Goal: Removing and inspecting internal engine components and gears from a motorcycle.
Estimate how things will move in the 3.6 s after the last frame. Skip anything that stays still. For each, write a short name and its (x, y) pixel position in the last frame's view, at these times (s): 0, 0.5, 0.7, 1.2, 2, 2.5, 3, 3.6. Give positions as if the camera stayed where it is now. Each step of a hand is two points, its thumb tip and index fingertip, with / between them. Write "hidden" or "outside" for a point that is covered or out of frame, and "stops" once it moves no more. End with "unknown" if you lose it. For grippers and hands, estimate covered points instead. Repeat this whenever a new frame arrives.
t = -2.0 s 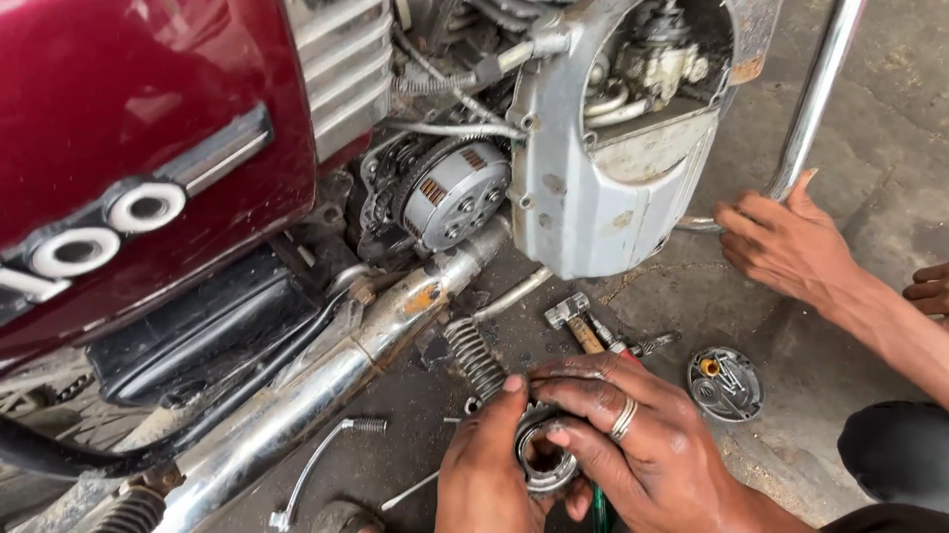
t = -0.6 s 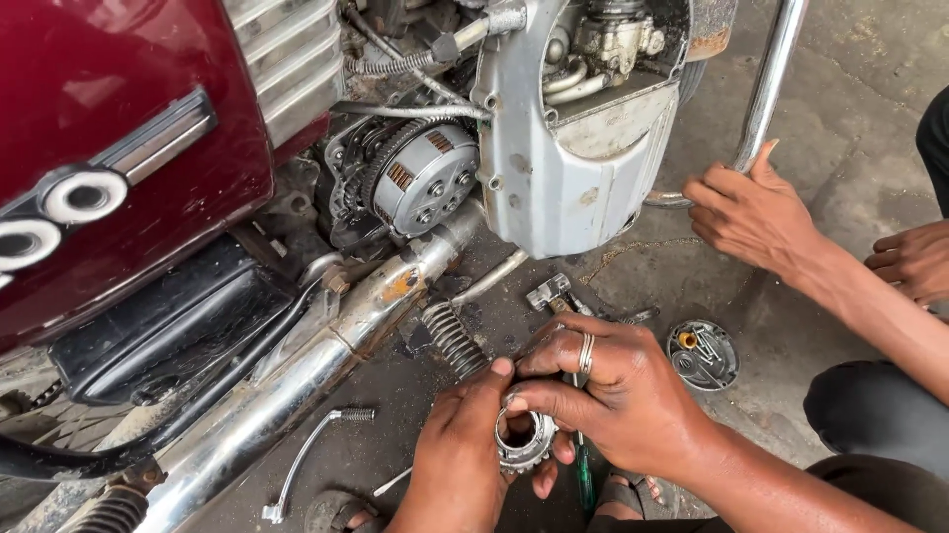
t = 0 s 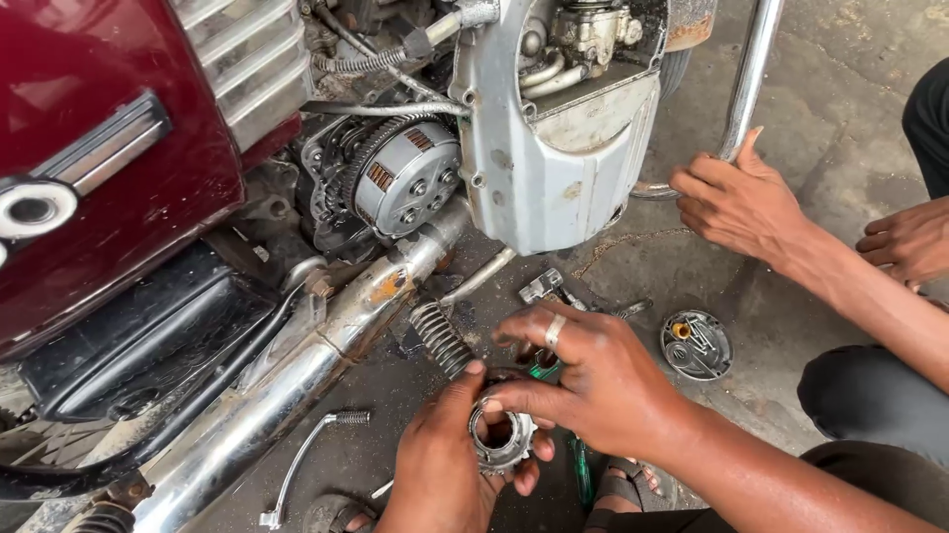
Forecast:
toothed steel gear: (500, 434) (478, 416) (468, 413) (408, 394) (327, 360) (327, 360) (380, 388) (363, 344)
long green-handled screwdriver: (543, 361) (543, 361) (543, 361) (543, 361) (543, 361) (441, 391) (620, 478) (744, 380)
thin metal circlip: (488, 413) (549, 297) (539, 315) (560, 280) hidden hidden hidden hidden
left hand: (467, 366)/(524, 388) (416, 345)/(490, 365) (398, 342)/(469, 363) (333, 328)/(414, 342) (224, 308)/(325, 314) (232, 308)/(331, 307) (334, 329)/(381, 352) (258, 317)/(343, 312)
right hand: (496, 402)/(504, 342) (554, 311)/(541, 294) (544, 327)/(534, 309) (567, 290)/(555, 295) (520, 438)/(506, 412) (492, 421)/(489, 409) (702, 265)/(681, 267) (693, 240)/(681, 246)

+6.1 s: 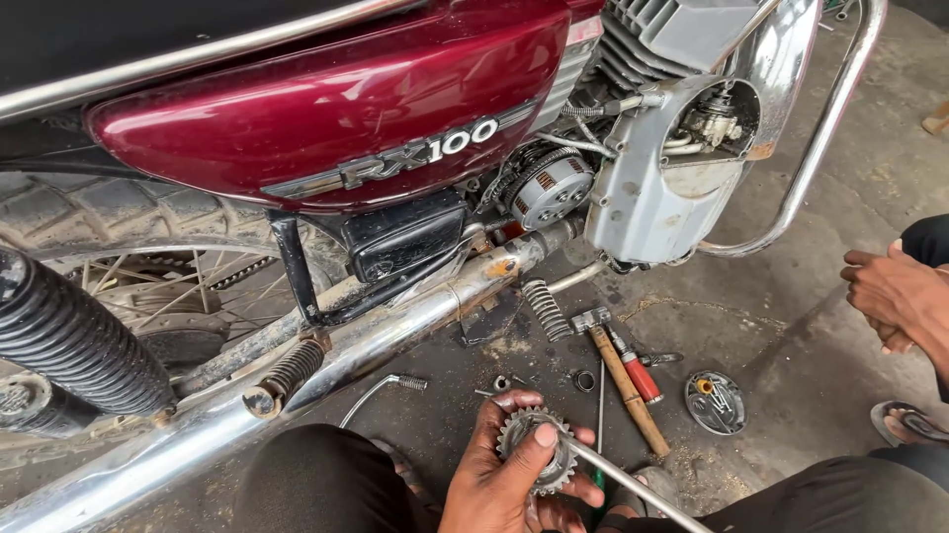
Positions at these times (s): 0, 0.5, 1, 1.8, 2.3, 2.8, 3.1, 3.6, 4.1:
toothed steel gear: (535, 450) (546, 465) (537, 461) (515, 455) (507, 446) (489, 433) (472, 429) (447, 421) (444, 399)
long green-handled screwdriver: hidden hidden (599, 515) (613, 530) (656, 531) (672, 530) (642, 527) (649, 521) (605, 508)
left hand: (541, 422)/(533, 402) (535, 416)/(547, 414) (536, 430)/(538, 413) (566, 458)/(532, 418) (552, 441)/(522, 409) (529, 423)/(502, 398) (508, 415)/(485, 394) (471, 403)/(454, 389) (453, 368)/(441, 356)

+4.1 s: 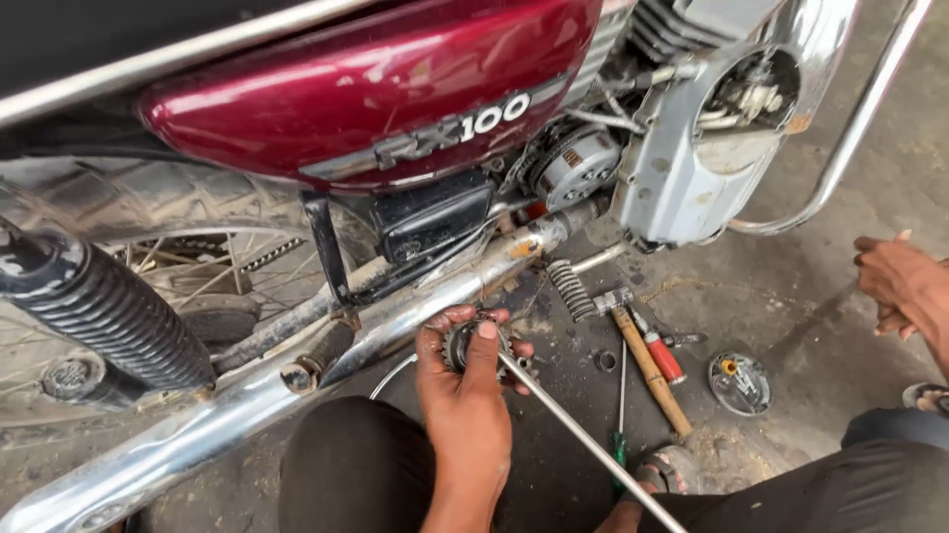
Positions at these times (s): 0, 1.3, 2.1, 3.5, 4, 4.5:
toothed steel gear: (474, 348) (530, 244) (550, 241) (548, 213) (560, 208) (573, 219)
long green-handled screwdriver: (623, 474) (607, 357) (627, 357) hidden hidden hidden
left hand: (483, 319)/(471, 309) (505, 213)/(526, 214) (519, 209)/(538, 208) (531, 180)/(539, 177) (538, 168)/(562, 171) (539, 176)/(569, 184)
right hand: (881, 335)/(867, 324) (651, 416)/(671, 423) (668, 415)/(686, 428) unknown

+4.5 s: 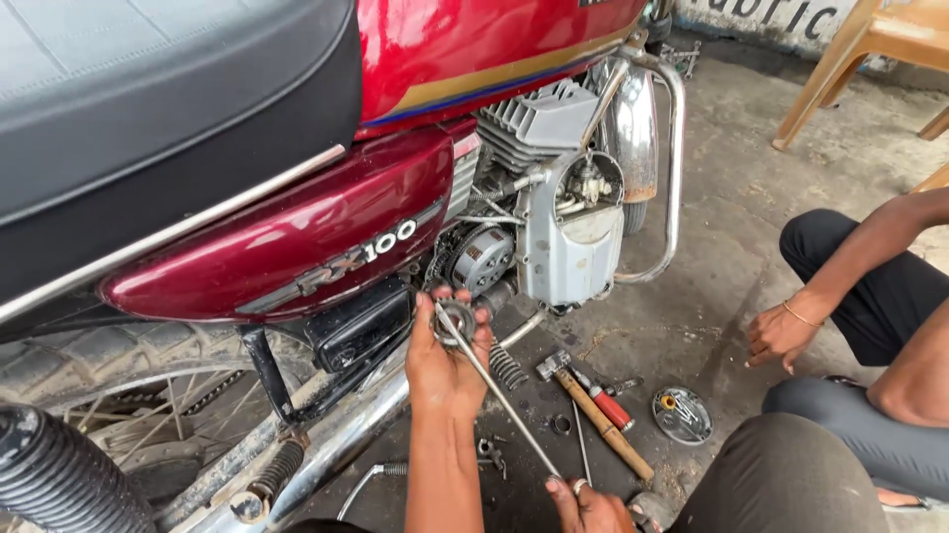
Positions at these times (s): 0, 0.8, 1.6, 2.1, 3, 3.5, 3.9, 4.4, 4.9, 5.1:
toothed steel gear: (452, 323) (447, 339) (398, 342) (453, 384) (480, 420) (487, 425) (489, 413) (502, 417) (501, 404) (487, 391)
long green-handled screwdriver: hidden (543, 396) (573, 454) (686, 380) (684, 406) (678, 409) (657, 406) (661, 384) (618, 385) (686, 381)
left hand: (414, 295)/(442, 295) (413, 313)/(435, 311) (374, 308)/(394, 308) (454, 350)/(472, 362) (496, 382)/(504, 401) (509, 396)/(511, 410) (506, 381)/(508, 398) (519, 383)/(526, 401) (510, 364)/(513, 375) (489, 358)/(497, 369)

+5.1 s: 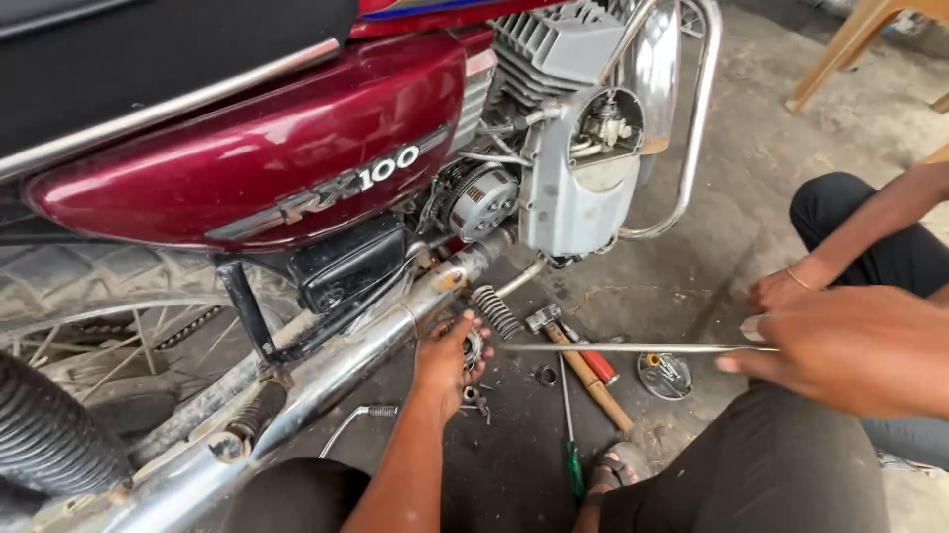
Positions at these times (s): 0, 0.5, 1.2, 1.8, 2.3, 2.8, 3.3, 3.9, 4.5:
toothed steel gear: (469, 348) (509, 347) (546, 369) (522, 375) (518, 384) (517, 377) (507, 373) (483, 328) (488, 342)
long green-handled screwdriver: (682, 348) (573, 270) (544, 291) (679, 353) (655, 371) (573, 417) (502, 464) (479, 464) (479, 464)
left hand: (474, 314)/(481, 326) (469, 296)/(522, 317) (525, 320)/(561, 343) (528, 336)/(523, 357) (539, 356)/(523, 377) (524, 341)/(516, 361) (495, 329)/(509, 356) (433, 285)/(479, 302) (455, 293)/(492, 306)
right hand: (726, 372)/(804, 377) (585, 384)/(584, 360) (570, 389)/(575, 382) (633, 374)/(641, 385) (621, 389)/(625, 400) (560, 422)/(557, 441) (528, 474)/(543, 487) (522, 343)/(536, 301) (499, 380)/(489, 312)

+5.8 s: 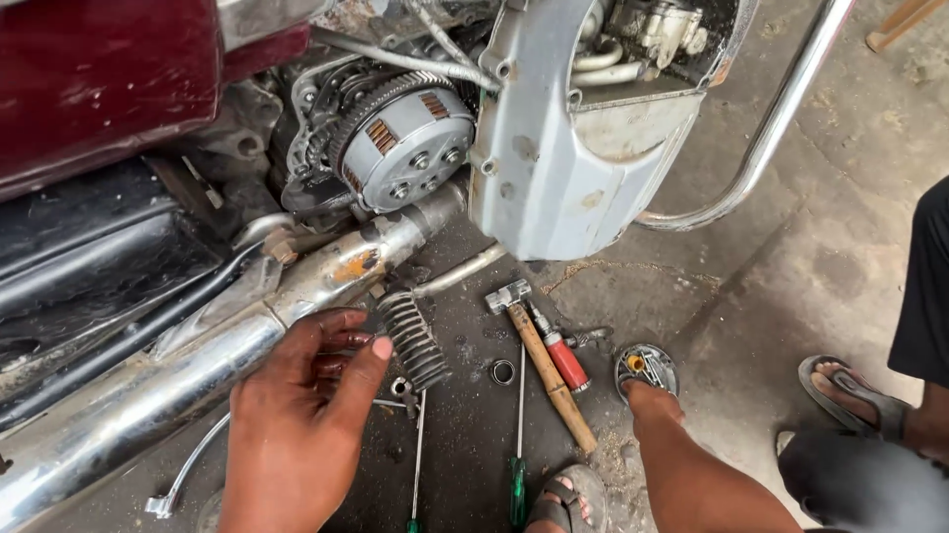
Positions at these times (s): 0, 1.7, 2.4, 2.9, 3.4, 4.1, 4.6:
toothed steel gear: (335, 370) hidden hidden hidden hidden hidden (576, 398)
light grey rag: hidden hidden (551, 467) outside outside outside (615, 506)

